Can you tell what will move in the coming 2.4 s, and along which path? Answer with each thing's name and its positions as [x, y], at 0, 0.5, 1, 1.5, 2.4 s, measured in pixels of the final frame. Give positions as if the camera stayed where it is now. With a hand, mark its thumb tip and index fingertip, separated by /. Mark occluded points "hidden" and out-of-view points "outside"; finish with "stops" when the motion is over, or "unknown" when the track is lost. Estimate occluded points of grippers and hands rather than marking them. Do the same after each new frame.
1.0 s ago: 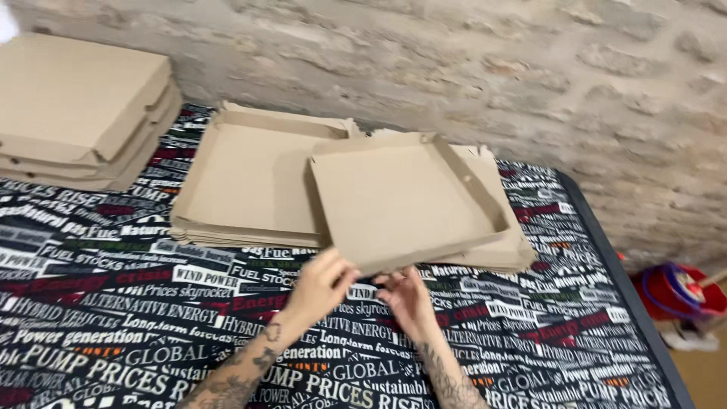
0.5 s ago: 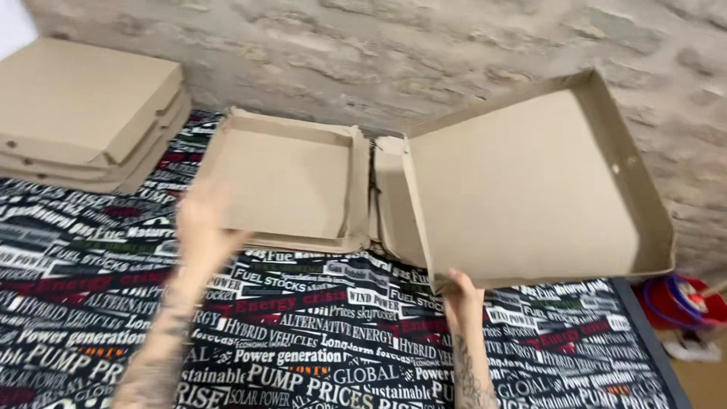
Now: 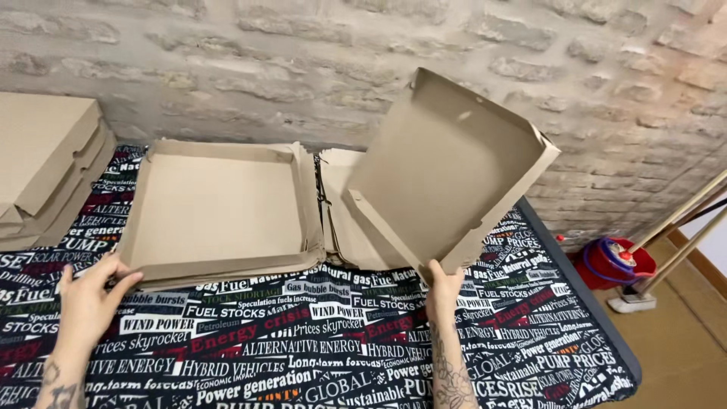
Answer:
brown cardboard pizza box lid: [445, 176] [452, 143] [383, 135] [317, 189] [316, 226]
brown cardboard pizza box base tray: [218, 208] [283, 201] [305, 210] [299, 240] hidden
left hand: [141, 278]/[131, 281] [204, 277]/[203, 279] [260, 279]/[243, 272] [262, 283]/[238, 278] [244, 276]/[222, 253]
right hand: [428, 261]/[445, 253] [451, 222]/[453, 221] [417, 198]/[422, 189] [385, 220]/[375, 198] [371, 298]/[362, 264]

